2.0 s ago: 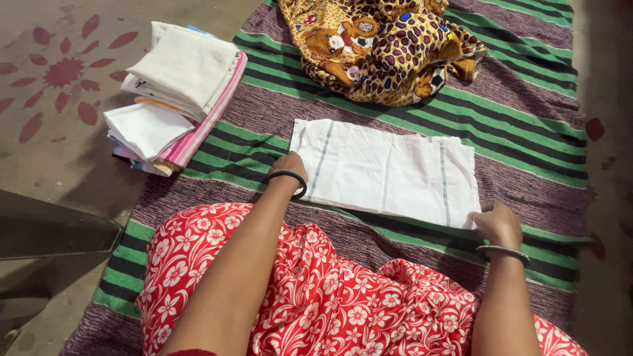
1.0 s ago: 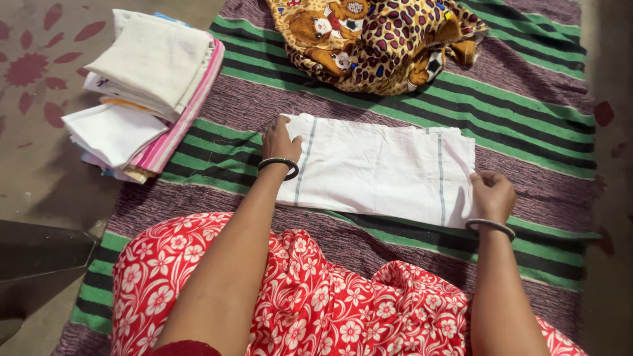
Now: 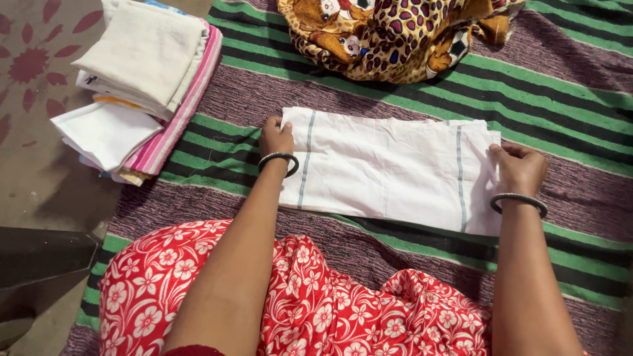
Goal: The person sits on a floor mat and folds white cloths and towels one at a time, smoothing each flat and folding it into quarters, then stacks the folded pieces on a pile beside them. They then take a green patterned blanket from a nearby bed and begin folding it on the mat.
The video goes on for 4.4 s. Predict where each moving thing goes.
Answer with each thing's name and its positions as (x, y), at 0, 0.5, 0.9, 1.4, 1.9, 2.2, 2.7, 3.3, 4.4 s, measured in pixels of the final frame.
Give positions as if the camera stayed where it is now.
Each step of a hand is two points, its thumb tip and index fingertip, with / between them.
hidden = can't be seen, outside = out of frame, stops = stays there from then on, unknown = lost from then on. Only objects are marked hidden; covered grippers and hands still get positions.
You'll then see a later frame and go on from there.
left hand: (290, 123)/(284, 124) (291, 118)/(286, 113) (291, 118)/(285, 114) (288, 118)/(283, 116) (289, 118)/(283, 116) (296, 118)/(286, 112) (374, 176)/(357, 146) (325, 170)/(299, 147) (322, 173)/(298, 148)
right hand: (494, 149)/(501, 150) (477, 135)/(484, 130) (478, 135)/(490, 137) (501, 122)/(509, 122) (460, 115)/(462, 111) (354, 160)/(366, 128) (383, 176)/(398, 147) (435, 181)/(462, 157) (325, 157)/(328, 128)

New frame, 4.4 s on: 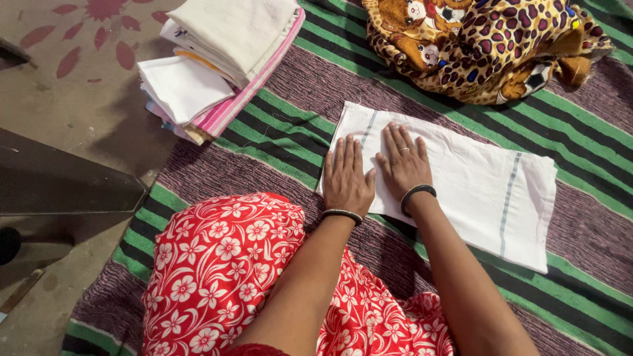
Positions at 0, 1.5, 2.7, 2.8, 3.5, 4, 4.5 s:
right hand: (378, 155)/(386, 127) (472, 153)/(496, 132) (518, 228)/(556, 212) (503, 226)/(541, 208) (463, 234)/(497, 211) (490, 243)/(519, 237) (487, 237)/(495, 230)

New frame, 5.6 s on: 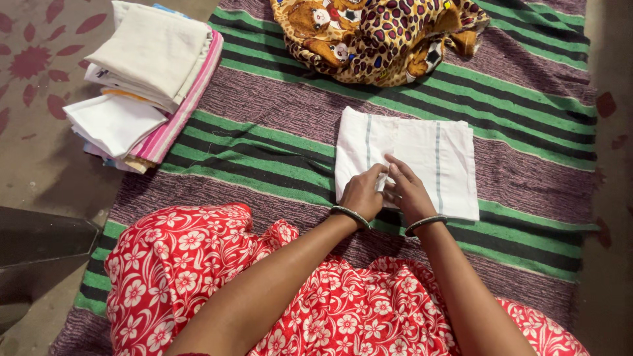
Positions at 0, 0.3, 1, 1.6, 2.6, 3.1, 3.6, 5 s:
white cloth with blue stripes: (405, 165) (405, 165) (409, 164) (404, 159) (404, 159) (404, 159) (404, 159) (373, 148)
left hand: (376, 193)/(384, 173) (381, 193)/(388, 175) (368, 192)/(354, 157) (368, 184)/(356, 148) (373, 187)/(350, 144) (377, 188)/(349, 147) (381, 194)/(354, 144) (359, 171)/(355, 143)
right hand: (393, 168)/(386, 158) (396, 168)/(386, 162) (393, 183)/(397, 157) (369, 182)/(376, 157) (362, 138)/(368, 114) (345, 134)/(347, 111) (376, 176)/(379, 149) (369, 161)/(369, 148)

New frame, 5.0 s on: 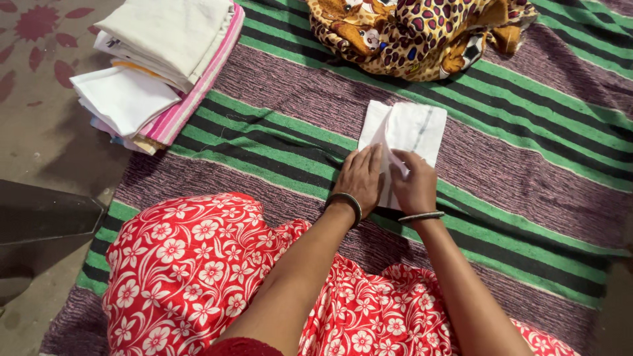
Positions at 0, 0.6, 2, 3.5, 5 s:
white cloth with blue stripes: (401, 151) (397, 151) (430, 172) (412, 204) (401, 161)
left hand: (379, 173)/(378, 142) (367, 171)/(378, 145) (387, 142)/(383, 143) (409, 187)/(424, 159) (341, 167)/(352, 167)
right hand: (392, 164)/(393, 150) (382, 173)/(380, 157) (483, 184)/(497, 171) (425, 188)/(426, 170) (454, 206)/(447, 196)

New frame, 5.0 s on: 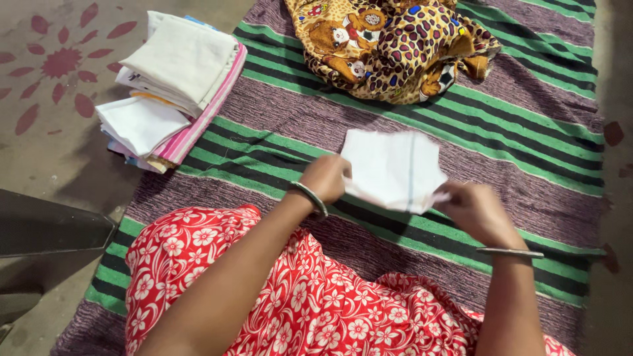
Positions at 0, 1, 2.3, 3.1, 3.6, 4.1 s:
white cloth with blue stripes: (393, 171) (387, 188) stops
left hand: (339, 177)/(348, 176) (379, 183)/(374, 156) (373, 162)/(368, 137) (373, 162)/(368, 136) (366, 195)/(359, 162) (341, 232)/(346, 217)
right hand: (442, 208)/(436, 200) (376, 193)/(383, 168) (393, 165)/(405, 144) (389, 174)/(403, 151) (420, 214)/(434, 188) (416, 253)/(429, 221)

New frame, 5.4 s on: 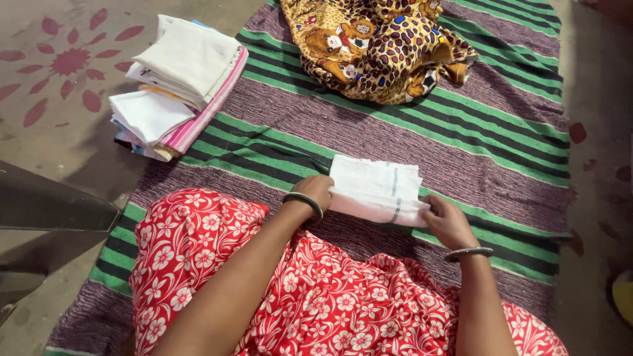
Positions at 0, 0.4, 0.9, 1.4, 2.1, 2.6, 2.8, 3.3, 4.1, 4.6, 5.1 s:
white cloth with blue stripes: (377, 191) (378, 187) (380, 187) (389, 183) (386, 188) (385, 188) (383, 186) (386, 184) (379, 185) stops
left hand: (327, 193)/(330, 190) (336, 166)/(332, 166) (341, 182)/(333, 179) (343, 160)/(336, 159) (336, 186)/(345, 182) (332, 187)/(334, 188) (333, 180)/(333, 177) (359, 180)/(355, 172) (376, 197)/(368, 168) (367, 190)/(356, 161) (360, 174)/(340, 144)
right hand: (423, 213)/(423, 205) (408, 205)/(411, 194) (409, 197)/(406, 190) (422, 181)/(419, 178) (421, 209)/(420, 199) (421, 192)/(422, 192) (422, 189)/(426, 189) (427, 175)/(432, 167) (378, 192)/(392, 170) (392, 189)/(411, 170) (409, 187)/(432, 170)

